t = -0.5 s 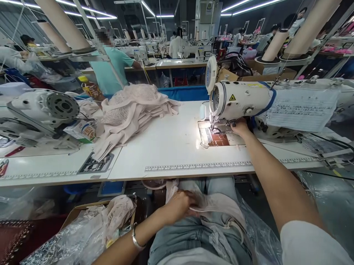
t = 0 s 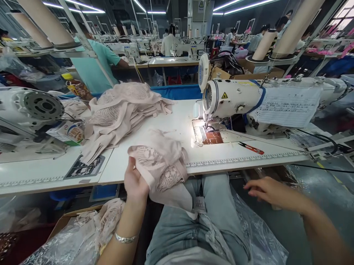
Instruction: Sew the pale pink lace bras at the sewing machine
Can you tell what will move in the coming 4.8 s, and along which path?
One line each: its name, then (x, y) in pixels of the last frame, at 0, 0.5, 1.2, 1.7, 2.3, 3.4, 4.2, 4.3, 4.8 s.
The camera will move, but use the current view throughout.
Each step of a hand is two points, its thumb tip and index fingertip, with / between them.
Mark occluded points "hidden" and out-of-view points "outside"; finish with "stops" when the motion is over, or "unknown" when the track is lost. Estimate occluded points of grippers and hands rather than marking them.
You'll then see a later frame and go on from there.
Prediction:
pale pink lace bra: (161, 168) (163, 179) (181, 178) (189, 178) (192, 178) (200, 221) (204, 218) (204, 218) (207, 216)
left hand: (137, 156)/(150, 144) (129, 164)/(150, 148) (170, 168)/(190, 166) (176, 172)/(194, 170) (176, 170)/(197, 169) (169, 231)/(162, 240) (207, 214)/(202, 211) (208, 212)/(203, 208) (207, 212)/(201, 207)
right hand: (247, 189)/(246, 194) (230, 157)/(226, 156) (197, 188)/(201, 195) (204, 172)/(206, 174) (213, 181)/(211, 184) (211, 207)/(216, 218) (211, 200)/(215, 209) (209, 199)/(212, 205) (229, 182)/(235, 190)

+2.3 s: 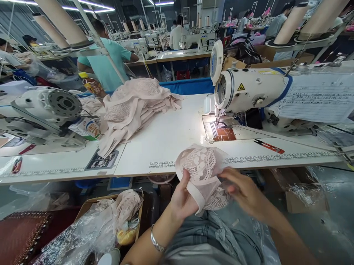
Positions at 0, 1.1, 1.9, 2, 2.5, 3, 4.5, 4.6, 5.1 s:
pale pink lace bra: (204, 175) (210, 218) (216, 217) (215, 216) (218, 215) (214, 206) (215, 199) (215, 198) (211, 198)
left hand: (187, 167)/(208, 167) (179, 224)/(173, 232) (218, 212)/(212, 209) (219, 211)/(213, 206) (218, 210)/(211, 204) (226, 209)/(212, 205) (226, 218)/(211, 211) (224, 218)/(211, 210) unknown
right hand: (227, 180)/(223, 182) (222, 206)/(228, 217) (222, 199)/(227, 208) (220, 198)/(223, 203) (243, 181)/(249, 190) (253, 126)/(254, 125) unknown

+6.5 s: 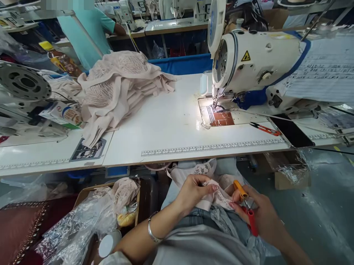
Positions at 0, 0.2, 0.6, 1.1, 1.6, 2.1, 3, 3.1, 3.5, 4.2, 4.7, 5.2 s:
pale pink lace bra: (213, 190) (211, 191) (209, 187) (203, 186) (203, 187) (202, 187) (202, 186) (202, 186) (203, 188) (210, 201) stops
red and orange handled scissors: (247, 206) (238, 203) (249, 192) (238, 199) (234, 200) (232, 201) (242, 193) (243, 193) (236, 191) (238, 187) stops
left hand: (222, 187)/(219, 189) (224, 189)/(220, 190) (222, 190)/(218, 193) (218, 193)/(217, 194) (217, 196)/(216, 198) (221, 195)/(215, 199) (218, 189)/(214, 195) (217, 189)/(214, 194) (222, 191)/(219, 196) (208, 189)/(206, 186) (210, 195)/(207, 188) (210, 185)/(212, 190)
right hand: (230, 200)/(235, 203) (223, 201)/(229, 203) (239, 191)/(249, 191) (234, 206)/(237, 199) (227, 213)/(239, 205) (225, 212)/(240, 210) (231, 195)/(244, 199) (232, 194)/(246, 200) (224, 189)/(228, 189) (223, 191)/(228, 188) (223, 196)/(227, 190) (223, 195)/(230, 189)

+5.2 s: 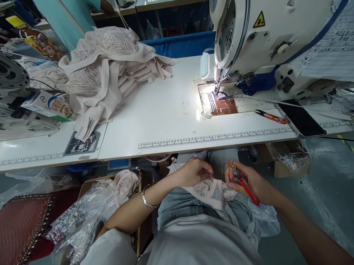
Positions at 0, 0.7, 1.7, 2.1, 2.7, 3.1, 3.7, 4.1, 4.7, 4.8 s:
pale pink lace bra: (212, 193) (211, 192) (206, 182) stops
red and orange handled scissors: (242, 182) (236, 181) (231, 188) (244, 189) (239, 192) (238, 193) (235, 193) stops
left hand: (211, 176)/(213, 181) (221, 191)/(215, 186) (224, 181)/(216, 180) (219, 180)/(214, 182) (215, 181)/(208, 184) (214, 182)/(210, 184) stops
right hand: (225, 187)/(232, 180) (220, 182)/(230, 178) (223, 189)/(221, 183) (233, 191)/(239, 184) (231, 197)/(241, 194) (231, 196)/(241, 196) (229, 198)/(238, 192) (230, 199)/(239, 197) (228, 198)/(240, 199) (228, 196)/(240, 199)

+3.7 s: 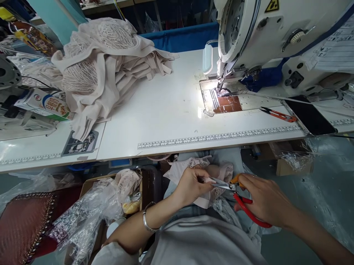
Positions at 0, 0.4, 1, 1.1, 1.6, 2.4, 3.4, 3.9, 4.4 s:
right hand: (232, 200)/(242, 193) (234, 200)/(243, 198) (232, 199)/(244, 201) (231, 198)/(244, 201) (234, 201)/(242, 200) (234, 197)/(242, 205) (231, 202)/(244, 209) (231, 202)/(242, 212) (231, 202)/(243, 210)

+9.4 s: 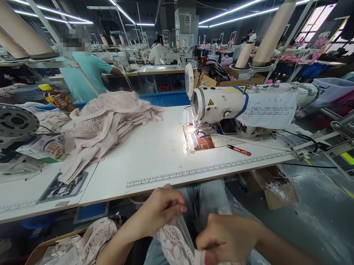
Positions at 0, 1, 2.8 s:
pale pink lace bra: (180, 241) (204, 218) (171, 164)
left hand: (185, 203)/(184, 210) (188, 198)/(200, 197) (131, 116)/(152, 113)
right hand: (201, 261)/(223, 251) (216, 211)/(220, 229) (200, 198)/(203, 200)

